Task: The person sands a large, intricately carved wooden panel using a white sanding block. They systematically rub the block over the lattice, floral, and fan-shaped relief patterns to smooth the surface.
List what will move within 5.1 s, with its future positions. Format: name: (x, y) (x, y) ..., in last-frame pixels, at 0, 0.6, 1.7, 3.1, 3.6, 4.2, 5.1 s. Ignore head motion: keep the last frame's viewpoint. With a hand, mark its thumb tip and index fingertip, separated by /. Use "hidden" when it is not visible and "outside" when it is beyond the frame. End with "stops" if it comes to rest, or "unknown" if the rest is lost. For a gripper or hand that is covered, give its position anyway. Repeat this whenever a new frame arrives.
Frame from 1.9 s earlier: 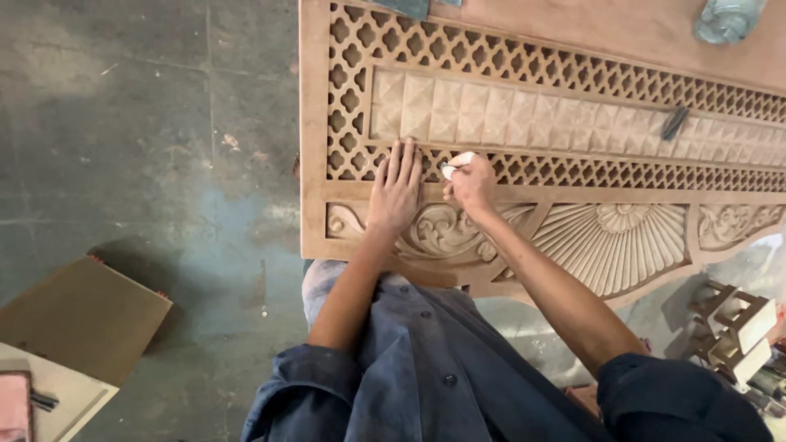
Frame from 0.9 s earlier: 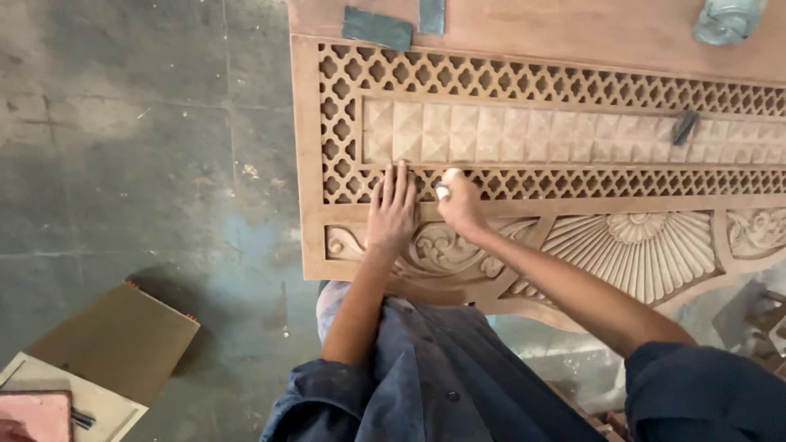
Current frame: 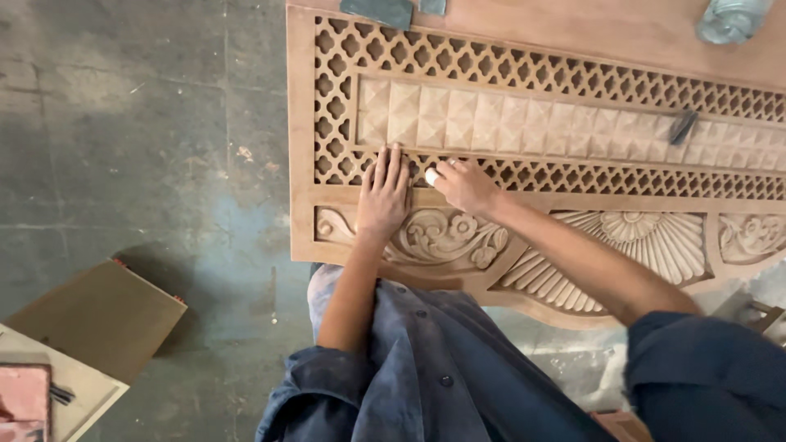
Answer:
left hand: (408, 185)/(403, 156) (409, 186)/(404, 156) (407, 183)/(402, 154) (410, 185)/(405, 150) (425, 197)/(418, 175) (452, 200)/(458, 191) (423, 183)/(425, 178)
right hand: (440, 184)/(437, 181) (446, 175)/(441, 178) (446, 179)/(441, 173) (450, 165)/(443, 160) (454, 197)/(451, 179) (448, 199)/(457, 173) (468, 194)/(473, 185)

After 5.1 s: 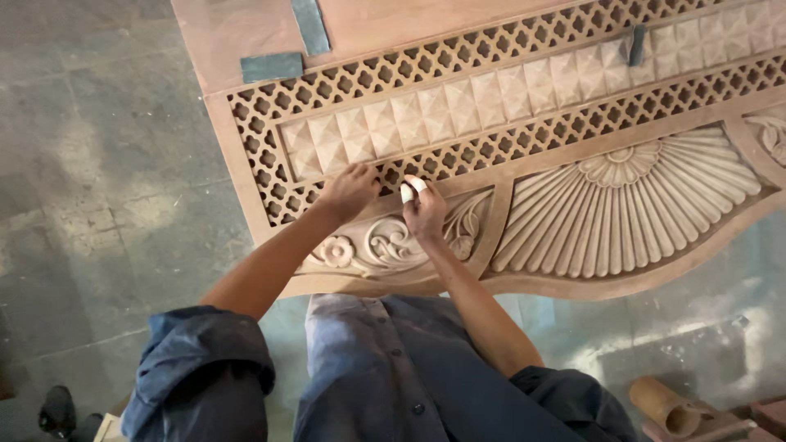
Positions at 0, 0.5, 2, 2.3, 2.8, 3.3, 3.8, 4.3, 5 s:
small folded gray sandpaper piece: hidden hidden (328, 221) (326, 221) (339, 219) (377, 227) (382, 232) (377, 186) (388, 186)
left hand: (368, 192)/(370, 188) (371, 196)/(373, 185) (331, 223)/(337, 225) (329, 222)/(334, 223) (348, 217)/(335, 209) (374, 227)/(375, 218) (370, 232)/(375, 226) (338, 197)/(339, 189) (345, 196)/(327, 176)
right hand: (403, 187)/(406, 178) (405, 184)/(409, 174) (371, 182)/(364, 148) (371, 174)/(361, 160) (386, 185)/(381, 163) (379, 233)/(373, 222) (374, 239)/(370, 221) (381, 193)/(378, 186) (391, 178)/(392, 182)

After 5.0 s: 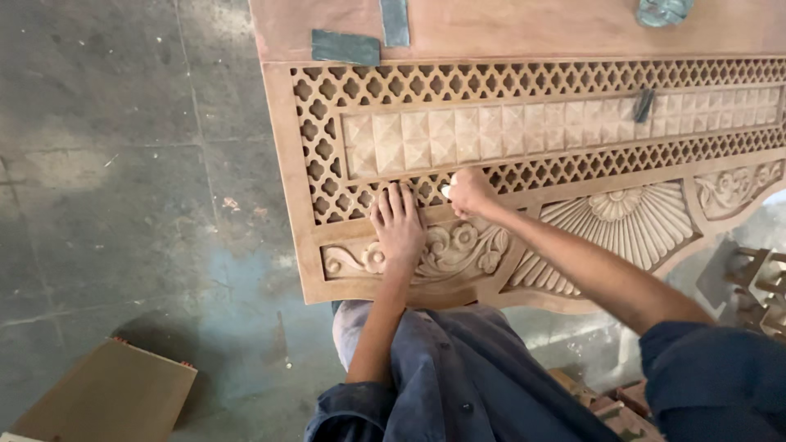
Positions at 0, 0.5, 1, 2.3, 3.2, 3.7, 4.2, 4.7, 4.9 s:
small folded gray sandpaper piece: (450, 199) (450, 198) hidden hidden hidden hidden hidden (467, 179) (442, 187)
right hand: (452, 191)/(453, 195) (453, 188)/(447, 195) (443, 185)/(450, 185) (454, 192)/(454, 189) (451, 187)/(448, 183) (439, 185)/(440, 184) (444, 198)/(447, 196) (472, 169)/(460, 174) (455, 181)/(445, 186)

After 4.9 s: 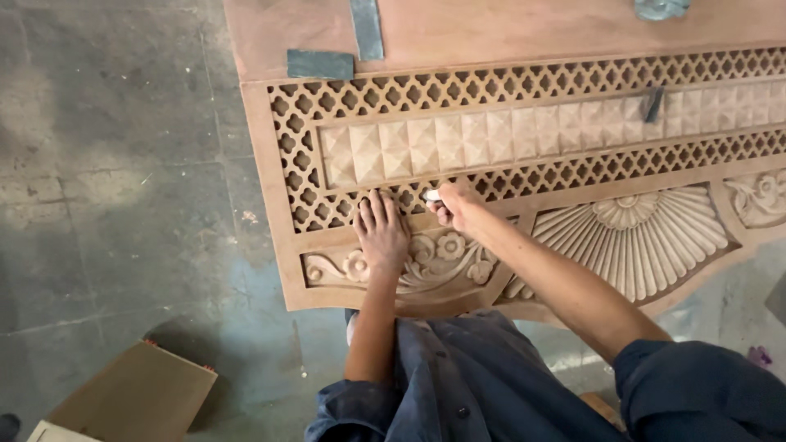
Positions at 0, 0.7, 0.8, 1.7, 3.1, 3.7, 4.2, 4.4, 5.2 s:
small folded gray sandpaper piece: (427, 198) (427, 202) (429, 199) (426, 205) (450, 209) (415, 193) hidden hidden hidden
left hand: (401, 214)/(384, 194) (397, 213)/(381, 192) (396, 213)/(381, 192) (397, 206)/(383, 188) (406, 205)/(391, 188) (419, 190)/(414, 192) (403, 184)/(403, 183) (405, 189)/(406, 187) (407, 193)/(409, 167)
right hand: (441, 192)/(431, 197) (436, 202)/(430, 199) (435, 203)/(430, 199) (436, 201)/(427, 204) (450, 217)/(448, 212) (442, 209)/(437, 213) (449, 193)/(446, 185) (455, 181)/(454, 173) (447, 181)/(451, 173)

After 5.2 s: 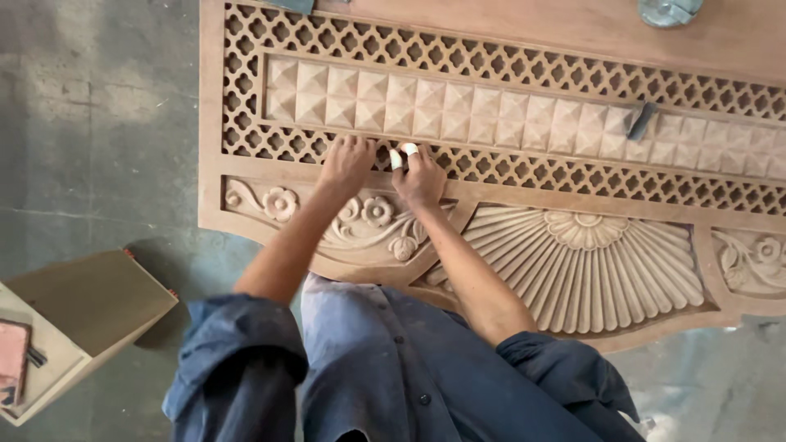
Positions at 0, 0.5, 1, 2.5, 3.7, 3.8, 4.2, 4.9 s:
left hand: (360, 160)/(368, 134) (361, 147)/(359, 154) (384, 157)/(382, 145) (379, 165)/(392, 144) (369, 150)/(365, 154) (369, 149)/(362, 152) (382, 144)/(375, 158) (374, 140)/(375, 142)
right hand: (396, 155)/(402, 147) (398, 158)/(403, 144) (398, 160)/(401, 144) (409, 152)/(410, 138) (410, 164)/(409, 141) stops

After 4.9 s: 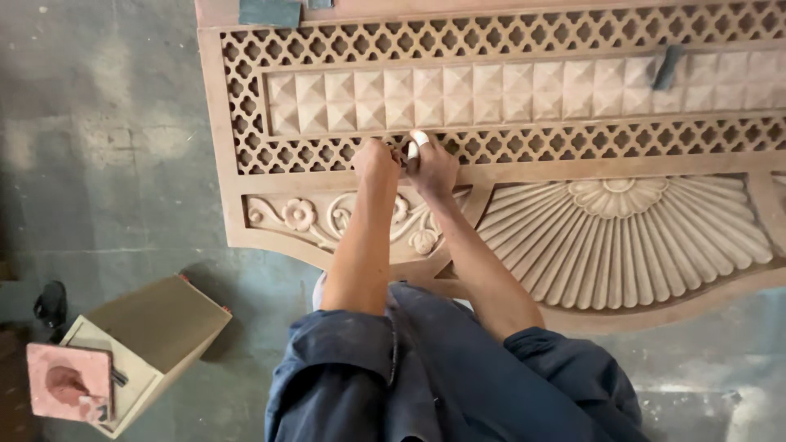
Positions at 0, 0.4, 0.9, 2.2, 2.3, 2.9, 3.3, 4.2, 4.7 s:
left hand: (378, 133)/(380, 135) (366, 154)/(370, 149) (382, 160)/(385, 161) (373, 140)/(387, 133) (375, 139)/(388, 141) (380, 130)/(388, 130) (393, 129)/(398, 127) (391, 136)/(403, 135) (398, 141)/(414, 130)
right hand: (412, 150)/(412, 132) (410, 151)/(410, 134) (414, 154)/(413, 135) (392, 191)/(420, 181) (392, 193)/(420, 184) (394, 188)/(419, 180) stops

